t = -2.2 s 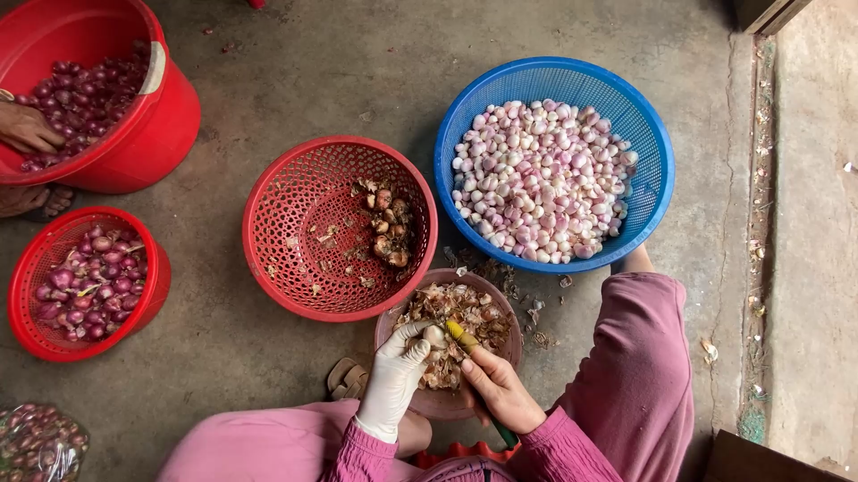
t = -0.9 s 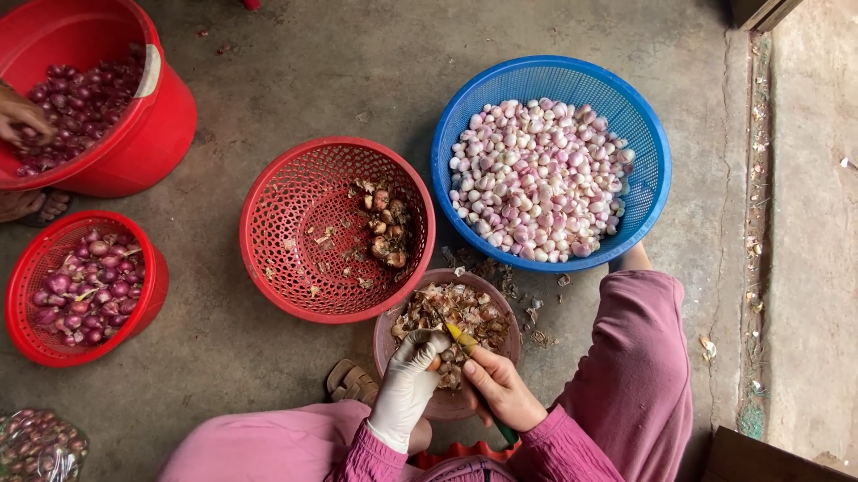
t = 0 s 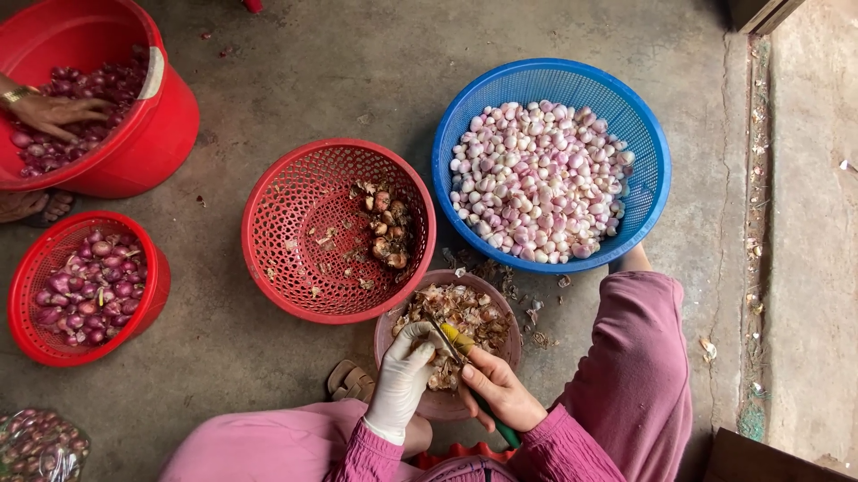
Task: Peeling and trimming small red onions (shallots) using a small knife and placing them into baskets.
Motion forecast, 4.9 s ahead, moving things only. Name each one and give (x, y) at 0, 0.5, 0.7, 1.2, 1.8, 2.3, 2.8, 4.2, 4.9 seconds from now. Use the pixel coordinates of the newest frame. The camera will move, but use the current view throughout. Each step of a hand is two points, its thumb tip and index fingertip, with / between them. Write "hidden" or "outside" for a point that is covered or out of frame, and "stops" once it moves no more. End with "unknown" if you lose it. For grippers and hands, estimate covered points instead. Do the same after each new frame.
small knife with green handle: (472, 380) (472, 379) (470, 379) (499, 387) (682, 316) (687, 314) (454, 379) (457, 380) (464, 372)
small shallot: (428, 347) (427, 346) (420, 345) (415, 325) (435, 302) (412, 317) (411, 329) (425, 336) (421, 334)
left hand: (432, 347)/(431, 330) (437, 348)/(439, 334) (439, 352)/(433, 329) (423, 320)/(434, 315) (434, 314)/(449, 290) (410, 328)/(413, 307) (413, 343)/(405, 311) (425, 349)/(421, 331) (414, 339)/(420, 320)
right hand: (465, 368)/(443, 341) (465, 367)/(444, 355) (462, 366)/(441, 357) (485, 360)/(470, 325) (661, 304)/(676, 265) (680, 278)/(696, 232) (443, 361)/(430, 324) (442, 368)/(438, 319) (454, 358)/(438, 331)

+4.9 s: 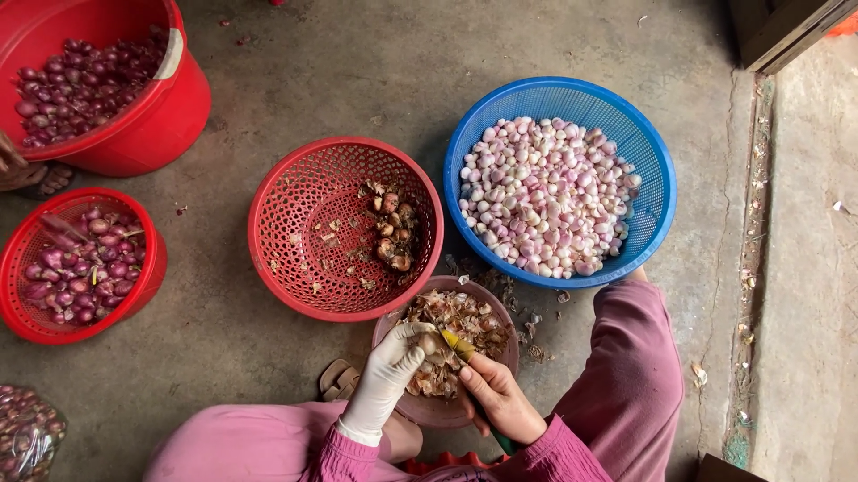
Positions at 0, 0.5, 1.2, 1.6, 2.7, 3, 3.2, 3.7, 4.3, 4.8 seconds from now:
small knife with green handle: (472, 386) (489, 377) (467, 379) (464, 385) (449, 372) (463, 377) stops
left hand: (425, 349)/(431, 329) (414, 344)/(422, 330) (423, 349)/(425, 334) (420, 349)/(421, 327) (428, 355)/(418, 347) (419, 345)/(419, 320) (422, 348)/(425, 335) stops
right hand: (464, 370)/(447, 342) (482, 350)/(471, 317) (461, 368)/(446, 343) (454, 380)/(443, 339) (444, 377)/(452, 388) (462, 365)/(443, 359) (449, 376)/(440, 344) (451, 375)/(443, 374) (460, 373)/(440, 349) (457, 374)/(437, 371)

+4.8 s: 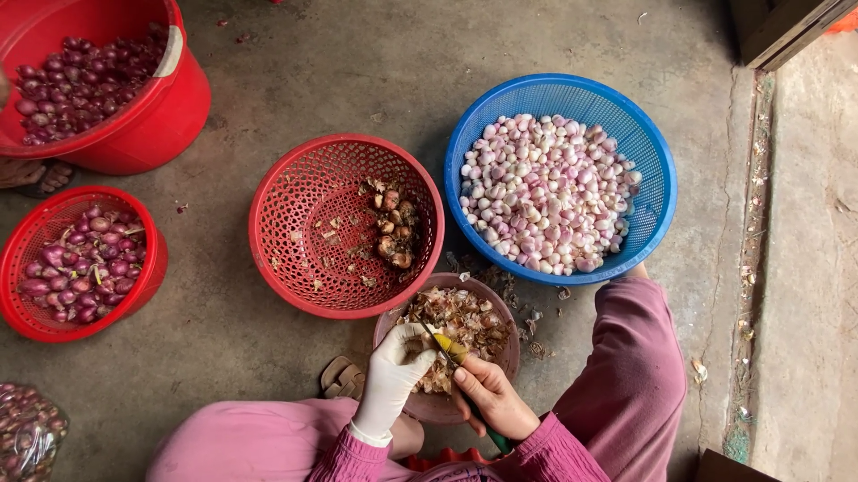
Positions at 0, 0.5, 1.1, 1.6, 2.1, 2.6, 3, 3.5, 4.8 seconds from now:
small knife with green handle: (463, 380) (467, 375) (469, 372) (479, 368) (463, 381) (476, 374) (460, 379) (480, 355) (483, 363)
small shallot: (426, 344) (431, 336) (428, 342) (431, 336) (427, 338) (420, 333) (397, 327) hidden hidden
left hand: (433, 360)/(426, 333) (421, 353)/(426, 323) (430, 348)/(432, 334) (423, 354)/(426, 335) (425, 350)/(425, 337) (424, 354)/(418, 330) (402, 321)/(406, 319) (403, 325)/(407, 336) (404, 229)/(404, 214)
right hand: (459, 372)/(439, 368) (463, 364)/(446, 370) (469, 363)/(447, 349) (481, 354)/(463, 339) (455, 370)/(437, 352) (470, 351)/(460, 316) (459, 355)/(450, 366) (477, 343)/(471, 347) (473, 356)/(467, 348)

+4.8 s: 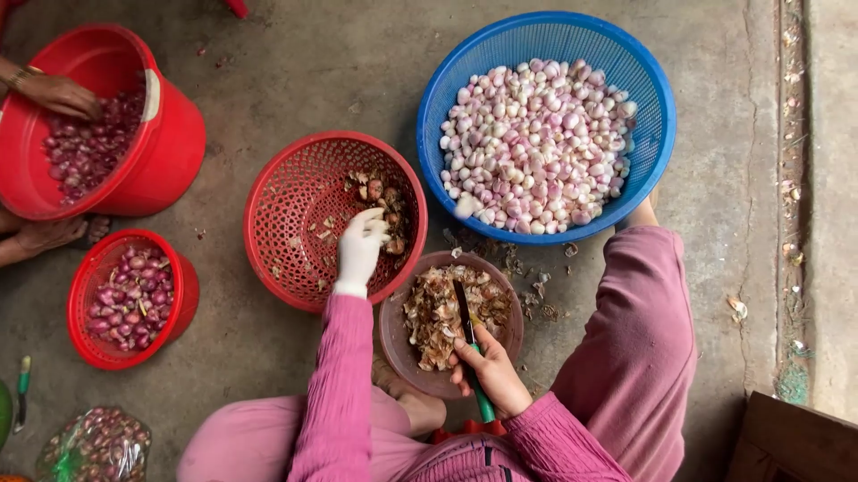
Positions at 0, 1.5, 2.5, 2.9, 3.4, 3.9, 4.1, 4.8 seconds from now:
small knife with green handle: (472, 348) (400, 343) (408, 369) (408, 367) (418, 368) (424, 371) (424, 379) (420, 367)
small purple shallot: (377, 228) (363, 338) (367, 347) (371, 353) (374, 338) (383, 336) (395, 338) (391, 343)
left hand: (381, 225)/(381, 210) (364, 344)/(365, 325) (381, 356)/(368, 333) (389, 358)/(370, 336) (389, 351)/(373, 321) (383, 349)/(382, 327) (393, 353)/(394, 332) (394, 354)/(386, 334)
right hand: (459, 342)/(455, 335) (402, 326)/(378, 329) (401, 377)/(391, 344) (401, 372)/(395, 368) (413, 362)/(405, 363) (416, 358)/(403, 324) (411, 370)/(402, 330) (415, 368)/(421, 378)

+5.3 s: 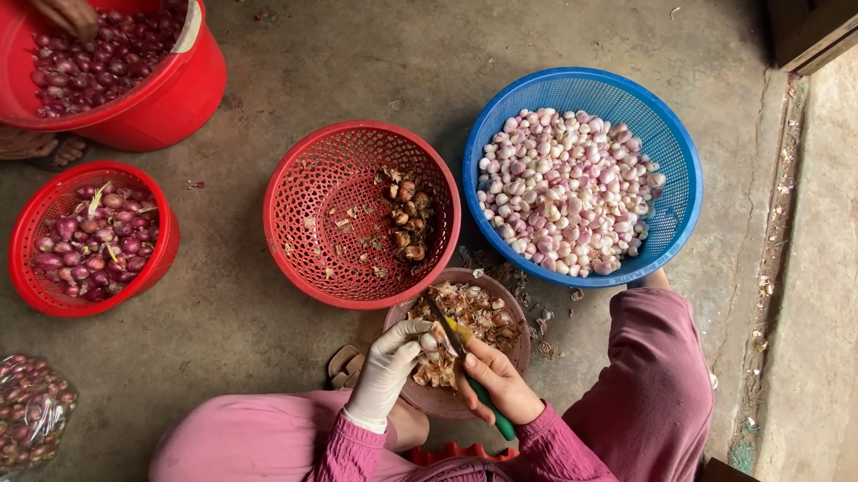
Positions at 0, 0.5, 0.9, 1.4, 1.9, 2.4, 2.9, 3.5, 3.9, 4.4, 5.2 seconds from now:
small knife with green handle: (466, 364) (461, 375) (476, 350) (455, 369) (470, 371) (467, 368) (471, 359) (460, 365) (461, 373) (468, 357) (463, 367)
small purple shallot: (430, 340) (424, 336) (430, 336) (428, 321) (428, 330) (431, 340) (427, 332) (423, 331) (420, 333) (425, 330) (431, 336)
left hand: (421, 343)/(431, 328) (430, 349)/(430, 327) (426, 343)/(426, 325) (423, 340)/(418, 319) (425, 342)/(425, 319) (424, 346)/(426, 333) (419, 343)/(423, 311) (424, 342)/(425, 321) (425, 346)/(420, 324) (424, 340)/(423, 306) (433, 348)/(429, 327)
right hand: (467, 358)/(444, 331) (459, 362)/(437, 338) (473, 341)/(463, 350) (446, 365)/(445, 314) (461, 355)/(450, 317) (468, 360)/(449, 356) (468, 351)/(456, 357) (453, 360)/(438, 351) (452, 368)/(445, 329) (468, 349)/(457, 319) (454, 352)/(448, 323)

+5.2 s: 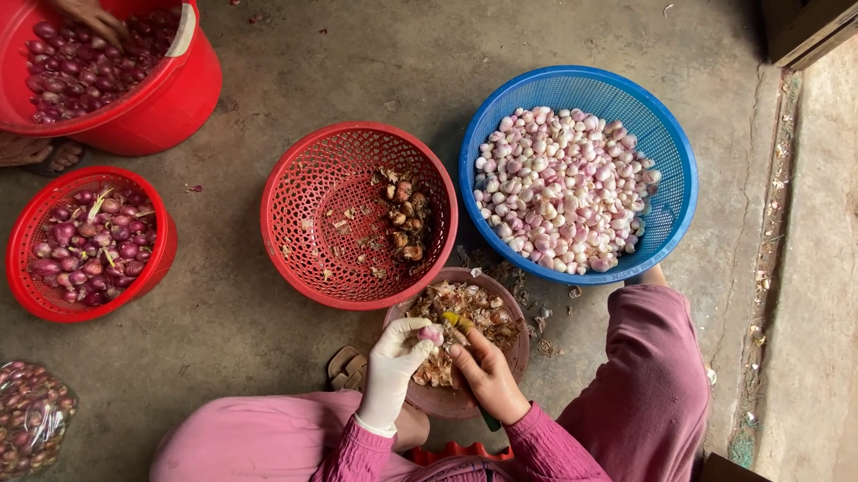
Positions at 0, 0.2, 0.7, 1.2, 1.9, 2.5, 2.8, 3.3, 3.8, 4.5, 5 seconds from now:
small knife with green handle: (461, 366) (470, 362) (455, 375) (535, 274) (503, 357) (480, 370) (475, 364) (477, 372) (479, 371) (479, 367) (487, 360)
small purple shallot: (429, 335) (423, 327) (433, 332) (490, 250) (475, 314) (458, 329) (446, 332) (449, 329) (454, 328) (447, 324) (442, 324)
left hand: (431, 347)/(427, 326) (425, 335)/(420, 320) (428, 344)/(426, 325) (498, 251)/(493, 240) (464, 318)/(470, 300) (450, 337)/(451, 320) (448, 343)/(444, 321) (447, 343)/(445, 322) (451, 341)/(446, 321) (444, 337)/(448, 315) (434, 325)/(447, 305)
right hand: (452, 350)/(446, 321) (458, 348)/(458, 303) (448, 365)/(442, 323) (543, 259)/(531, 252) (504, 352)/(488, 309) (478, 366)/(474, 319) (477, 361)/(460, 328) (472, 362)/(458, 324) (472, 361)/(463, 319) (475, 357)/(457, 344) (483, 348)/(468, 343)

